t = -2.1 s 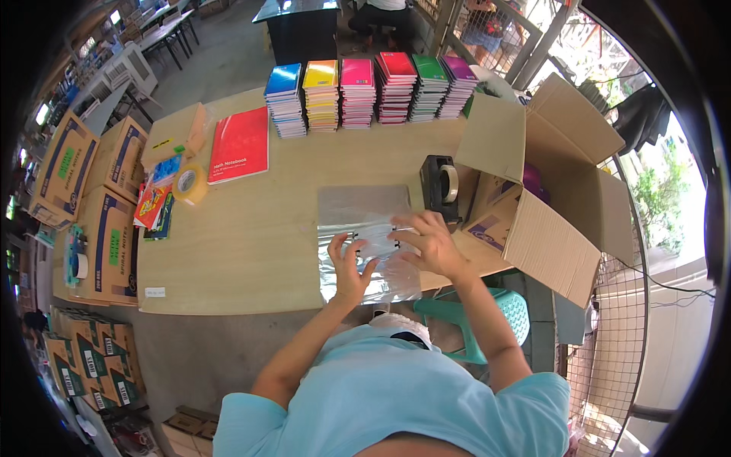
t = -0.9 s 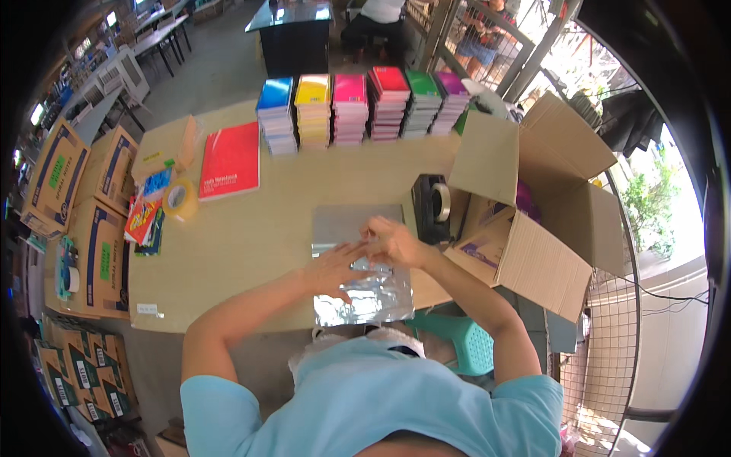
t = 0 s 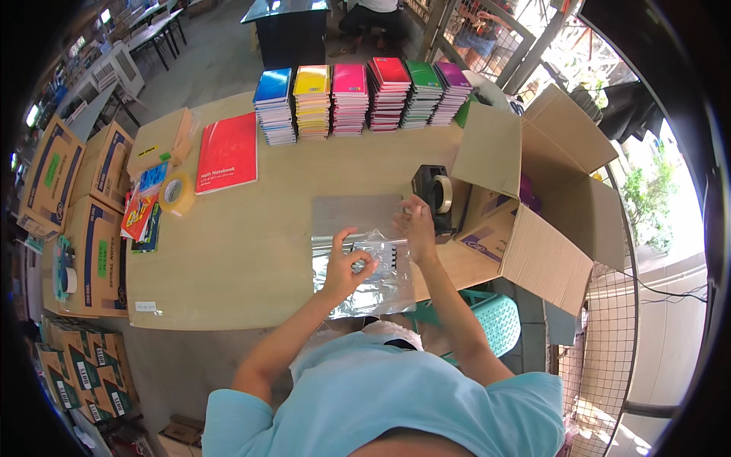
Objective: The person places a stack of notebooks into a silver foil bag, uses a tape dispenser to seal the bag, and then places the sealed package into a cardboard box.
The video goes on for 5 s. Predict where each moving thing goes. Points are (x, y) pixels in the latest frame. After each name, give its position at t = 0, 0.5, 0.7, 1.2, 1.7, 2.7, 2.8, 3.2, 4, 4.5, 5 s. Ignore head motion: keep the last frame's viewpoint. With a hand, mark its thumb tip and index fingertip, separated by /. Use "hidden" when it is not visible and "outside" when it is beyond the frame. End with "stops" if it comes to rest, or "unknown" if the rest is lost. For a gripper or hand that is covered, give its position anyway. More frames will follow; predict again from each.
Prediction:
plastic-wrapped notebook pack: (372, 257) (371, 248) (373, 254) (381, 256) (374, 253) (379, 262) (381, 260) (379, 270) (553, 202) (536, 208) hidden
left hand: (377, 265)/(370, 261) (377, 258)/(364, 234) (376, 259)/(369, 242) (378, 257)/(378, 249) (372, 256)/(372, 253) (375, 280)/(386, 258) (374, 276)/(384, 252) (374, 286)/(383, 245) (342, 299)/(331, 252) (355, 298)/(345, 255) (286, 135)/(271, 121)
right hand: (397, 218)/(407, 198) (374, 248)/(370, 238) (382, 262)/(377, 255) (453, 219)/(460, 219) (439, 245)/(433, 248) (389, 269)/(387, 282) (384, 268)/(387, 282) (400, 261)/(393, 268) (555, 205)/(571, 187) (534, 230)/(538, 201) (480, 186)/(467, 168)

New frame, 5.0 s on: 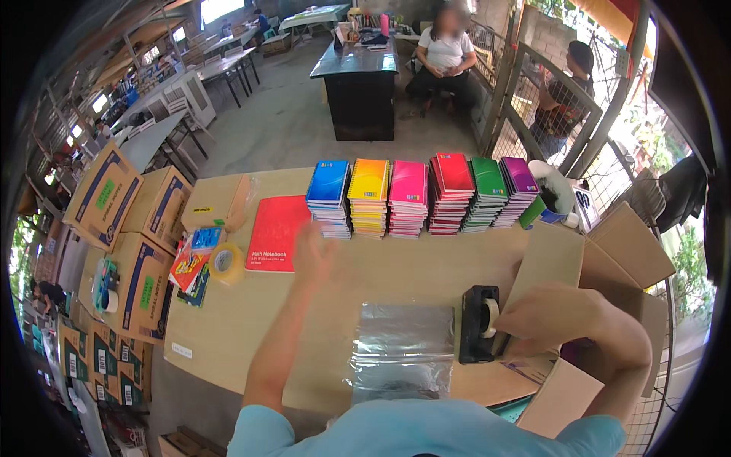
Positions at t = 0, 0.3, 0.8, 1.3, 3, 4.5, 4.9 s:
stack of spiral notebooks with blue cover: hidden (326, 185) (350, 252) (399, 267) (401, 291) (403, 273) (407, 265)
left hand: (334, 242)/(320, 225) (322, 191)/(305, 184) (340, 256)/(348, 248) (400, 271)/(394, 256) (371, 265)/(393, 256) (394, 274)/(402, 265) (402, 265)/(408, 259)
right hand: (513, 358)/(508, 330) (421, 292)/(416, 271) (499, 162)/(503, 162) (429, 190)/(445, 178) (388, 276)/(375, 266) (491, 197)/(496, 179) (481, 199)/(481, 187)

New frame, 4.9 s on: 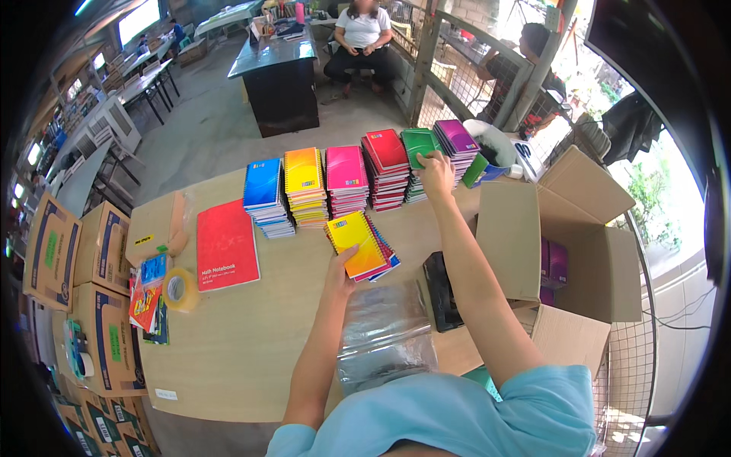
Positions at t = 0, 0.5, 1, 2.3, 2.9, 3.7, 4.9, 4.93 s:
stack of spiral notebooks with blue cover: (361, 246) (356, 237) (355, 242) (432, 351) (355, 338) stops
left hand: (356, 248)/(361, 240) (348, 243)/(354, 230) (356, 250)/(355, 235) (372, 365)/(355, 327) (355, 361)/(343, 311) (371, 362)/(346, 323) (329, 367)/(300, 323) (330, 368)/(300, 323)
right hand: (424, 165)/(422, 153) (383, 174)/(380, 164) (448, 158)/(449, 149) (436, 365)/(429, 342) (357, 365)/(373, 306) (356, 363)/(373, 317) (341, 345)/(345, 316) (341, 345)/(346, 315)

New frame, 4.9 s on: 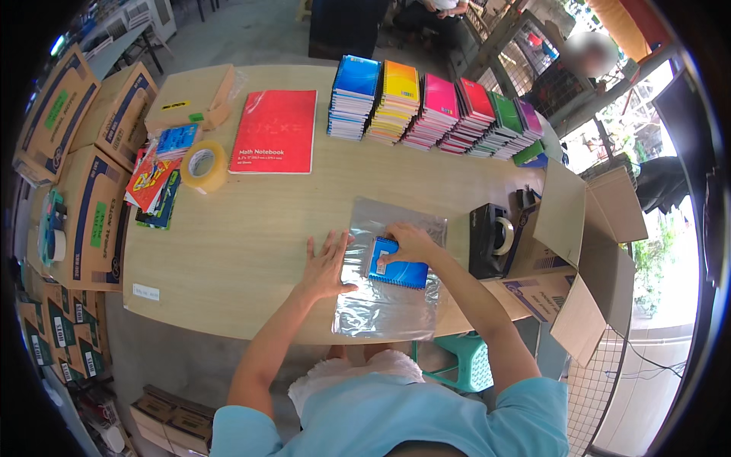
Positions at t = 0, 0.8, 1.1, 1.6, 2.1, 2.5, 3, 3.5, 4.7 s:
clear shiny plastic wrapping sheet: (388, 274) (388, 272) (384, 276) (385, 279) (385, 266) (379, 268) (383, 261) (384, 255) (385, 261)
left hand: (356, 289)/(345, 231) (362, 294)/(366, 268) (363, 314)/(360, 313) (344, 258)/(343, 254) (415, 303)/(418, 272) (406, 314)/(415, 283) (404, 315)/(412, 286) (402, 309)/(411, 280) (399, 288)/(393, 265)
right hand: (380, 265)/(388, 237) (428, 276)/(422, 281) (399, 324)/(407, 312) (438, 279)/(435, 272) (433, 232)/(435, 231) (384, 227)/(393, 243) (413, 225)/(414, 221) (403, 225)/(403, 220) (398, 266)/(391, 262)

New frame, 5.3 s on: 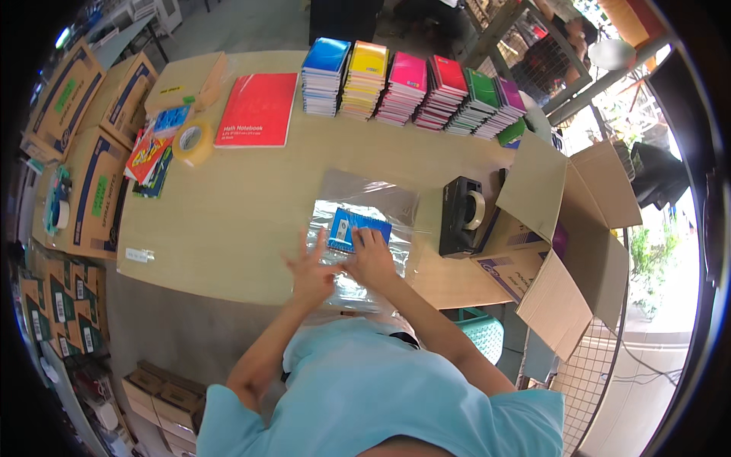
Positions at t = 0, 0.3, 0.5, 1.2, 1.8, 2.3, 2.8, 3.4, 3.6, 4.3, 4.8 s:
left hand: (335, 262)/(340, 236) (310, 217)/(317, 202) (342, 250)/(350, 231) (354, 255)/(355, 238) (351, 254)/(353, 239) (349, 258)/(348, 232) (371, 266)/(348, 233) (341, 259)/(353, 243) (335, 257)/(362, 242) (357, 255)/(376, 211) (381, 275)/(382, 251)
right hand: (352, 255)/(357, 232) (358, 254)/(359, 228) (359, 257)/(359, 232) (471, 240)/(470, 242) (387, 236)/(387, 247) (384, 252)/(406, 256) (363, 255)/(377, 217) (408, 242)/(401, 235) (396, 238)/(396, 236) (370, 243)/(387, 186) (369, 241)/(386, 181)

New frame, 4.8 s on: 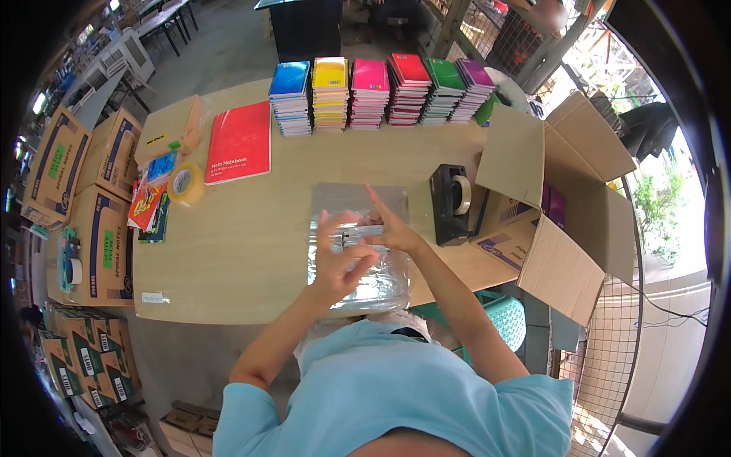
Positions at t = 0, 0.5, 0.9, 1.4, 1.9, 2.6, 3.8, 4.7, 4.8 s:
left hand: (374, 272)/(370, 249) (374, 252)/(365, 249) (363, 244)/(343, 210) (360, 246)/(360, 241) (360, 247)/(359, 243) (365, 250)/(365, 245) (346, 251)/(362, 220) (361, 263)/(344, 242) (361, 264)/(341, 240)
right hand: (362, 243)/(367, 184) (371, 238)/(378, 188) (372, 245)/(382, 201) (383, 242)/(378, 235) (464, 229)/(463, 234) (380, 250)/(386, 262) (405, 247)/(403, 213) (382, 256)/(387, 237) (389, 229)/(394, 211)

